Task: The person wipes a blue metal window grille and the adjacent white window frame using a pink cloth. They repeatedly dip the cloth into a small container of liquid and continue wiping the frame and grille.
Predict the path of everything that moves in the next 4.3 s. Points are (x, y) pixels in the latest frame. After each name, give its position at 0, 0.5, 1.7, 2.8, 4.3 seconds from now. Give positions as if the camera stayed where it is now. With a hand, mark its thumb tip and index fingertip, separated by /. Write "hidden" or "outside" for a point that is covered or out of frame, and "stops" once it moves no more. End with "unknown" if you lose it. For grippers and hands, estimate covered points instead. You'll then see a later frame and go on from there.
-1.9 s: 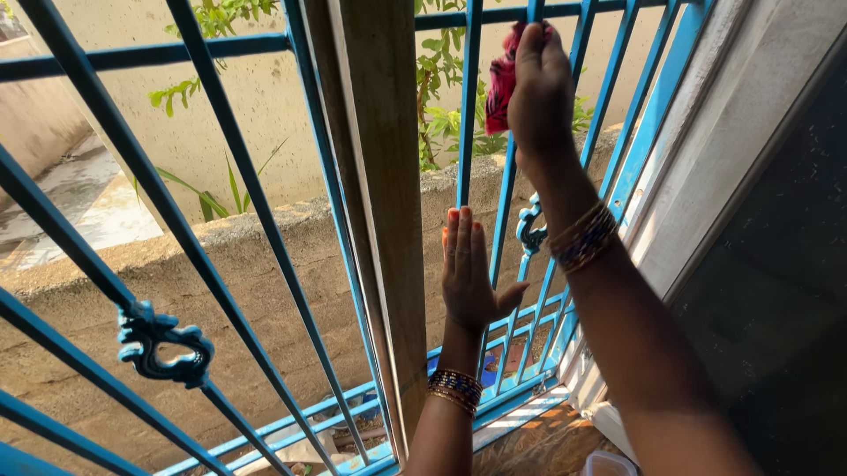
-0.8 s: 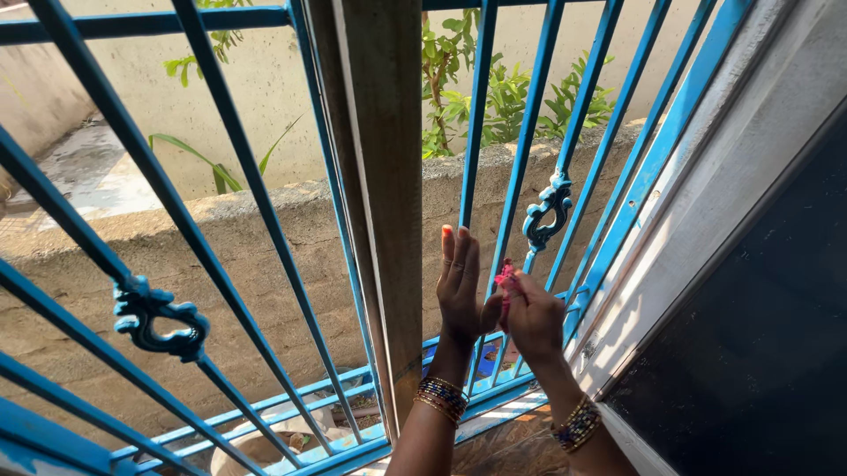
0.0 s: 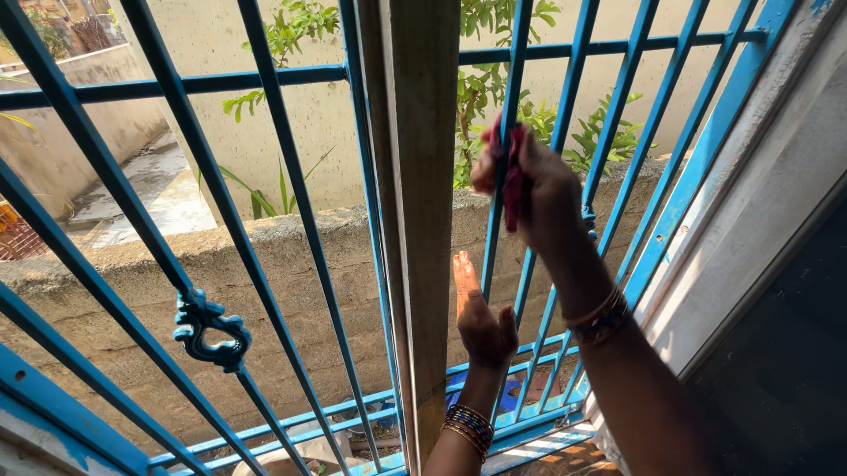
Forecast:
small pink cloth: (510, 172) (491, 182) (485, 266) (497, 336) (484, 309)
left hand: (509, 305)/(484, 290) (514, 310)/(479, 287) (460, 419)/(474, 361) (486, 377)/(486, 338) (471, 356)/(465, 299)
right hand: (535, 126)/(486, 133) (498, 146)/(478, 153) (481, 270)/(489, 264) (495, 325)/(491, 312) (487, 303)/(477, 300)

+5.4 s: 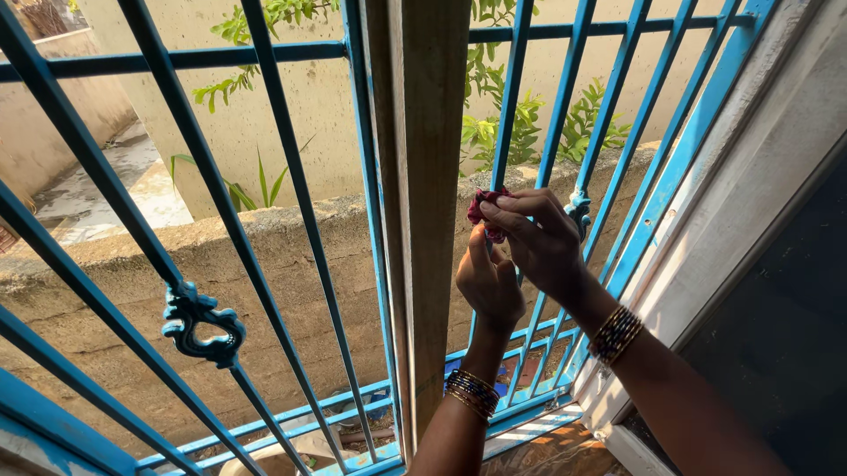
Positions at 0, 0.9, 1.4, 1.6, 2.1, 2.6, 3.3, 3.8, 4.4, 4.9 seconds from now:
small pink cloth: (486, 209) (505, 105) (486, 242) (494, 239) (470, 335) (530, 359) (565, 190) (550, 236) (556, 200) (574, 144)
left hand: (505, 263)/(487, 226) (496, 276)/(497, 236) (480, 396)/(462, 321) (478, 413)/(465, 348) (485, 403)/(474, 350) (541, 390)/(528, 351) (566, 199)/(560, 183) (556, 243)/(553, 240) (556, 211)/(555, 206) (574, 162)/(570, 156)
right hand: (488, 217)/(484, 207) (521, 86)/(525, 73) (499, 223)/(503, 220) (497, 229)/(503, 223) (474, 338)/(477, 334) (537, 359)/(545, 350) (589, 198)/(600, 185) (550, 232)/(603, 201) (566, 238)/(597, 207) (554, 237)/(597, 210)

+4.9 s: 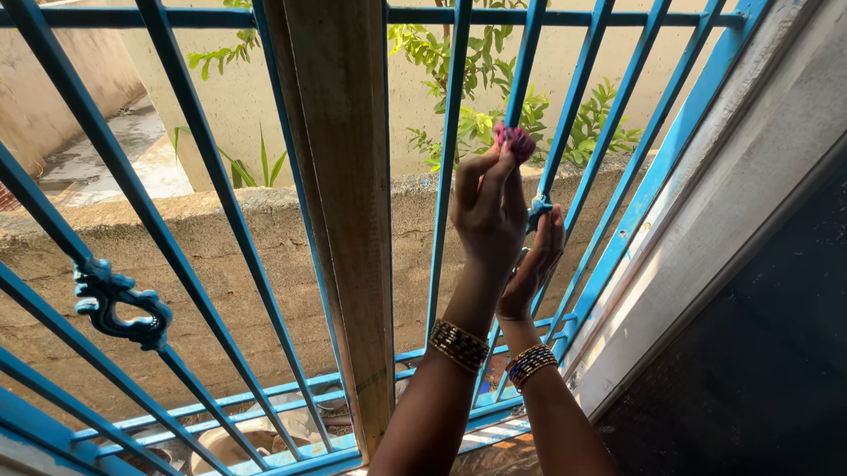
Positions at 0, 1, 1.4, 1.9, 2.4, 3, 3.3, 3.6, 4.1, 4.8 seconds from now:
small pink cloth: (516, 141) (484, 266) (468, 294) (468, 318) (495, 371) (535, 191) (539, 211) (536, 251) (515, 264) (547, 217)
left hand: (515, 161)/(512, 154) (482, 279)/(480, 271) (467, 302)/(466, 294) (468, 327)/(467, 317) (484, 389)/(484, 378) (497, 248)/(483, 207) (489, 252)/(482, 210) (485, 246)/(481, 203) (484, 251)/(487, 212) (482, 260)/(486, 220)
right hand: (502, 240)/(549, 214) (507, 242)/(547, 208) (523, 237)/(541, 207) (524, 254)/(546, 224) (486, 376)/(485, 353) (533, 208)/(548, 183) (531, 243)/(538, 216) (530, 274)/(534, 251) (521, 290)/(513, 260) (546, 254)/(547, 223)

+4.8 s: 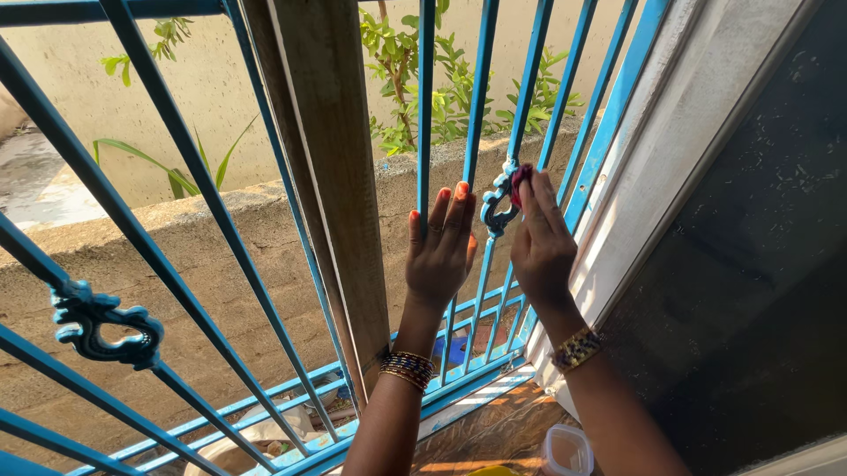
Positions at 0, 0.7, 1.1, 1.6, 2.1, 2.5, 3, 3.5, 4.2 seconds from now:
small pink cloth: (520, 182) (518, 91) (526, 37) (533, 111) (533, 43) (509, 143) (518, 26) (543, 128) (514, 151)
left hand: (468, 230)/(469, 192) (466, 231)/(466, 194) (490, 175)/(491, 125) (478, 183)/(486, 139) stops
right hand: (524, 216)/(522, 187) (504, 123)/(513, 88) (524, 56)/(531, 28) (548, 105)/(538, 96) (563, 6)/(524, 38) (520, 133)/(504, 131) (532, 40)/(520, 4) (565, 134)/(543, 132) (520, 155)/(524, 136)

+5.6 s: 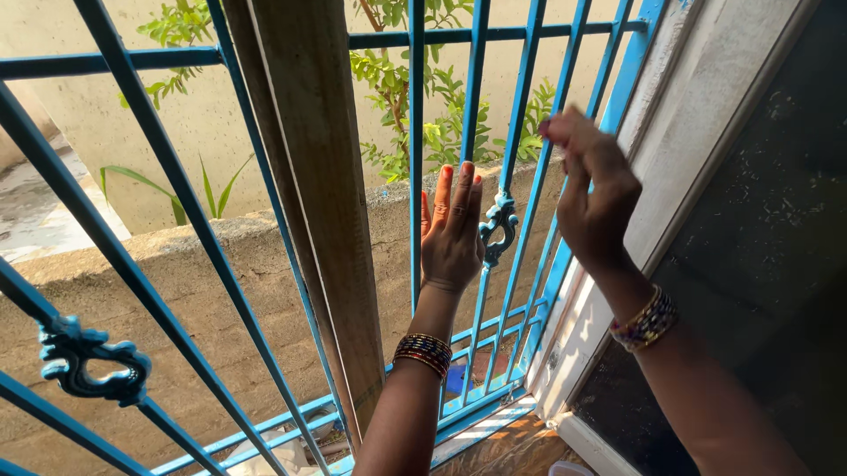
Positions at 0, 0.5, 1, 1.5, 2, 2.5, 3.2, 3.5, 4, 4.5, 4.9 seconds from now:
small pink cloth: (548, 128) (502, 187) (504, 126) (513, 90) (505, 169) (568, 168) (550, 102) (554, 105) (583, 125) (550, 142) (530, 152)
left hand: (472, 216)/(479, 177) (472, 216)/(478, 179) (473, 216)/(477, 178) (474, 216)/(480, 179) (474, 216)/(479, 180) (513, 239)/(519, 198) (512, 214)/(510, 173) (507, 212)/(508, 171) (509, 220)/(509, 178) stops
right hand: (569, 146)/(550, 131) (509, 184)/(497, 175) (491, 133)/(496, 114) (545, 46)/(508, 57) (515, 141)/(494, 160) (586, 166)/(574, 154) (580, 60)/(547, 67) (575, 74)/(546, 90) (574, 139)/(593, 109) (527, 212)/(522, 210) (540, 166)/(522, 161)

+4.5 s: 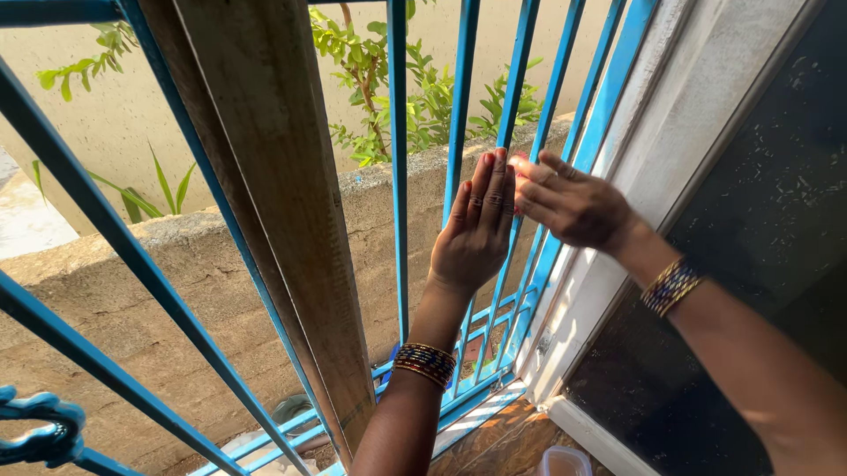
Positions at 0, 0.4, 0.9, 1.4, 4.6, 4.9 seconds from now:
small pink cloth: (554, 111) (528, 124) (558, 68) (543, 116) outside outside
small clear plastic container: (565, 463) (565, 463) hidden hidden outside outside
right hand: (524, 195)/(518, 191) (539, 141)/(519, 134) (566, 65)/(556, 53) (559, 108)/(533, 114) outside outside

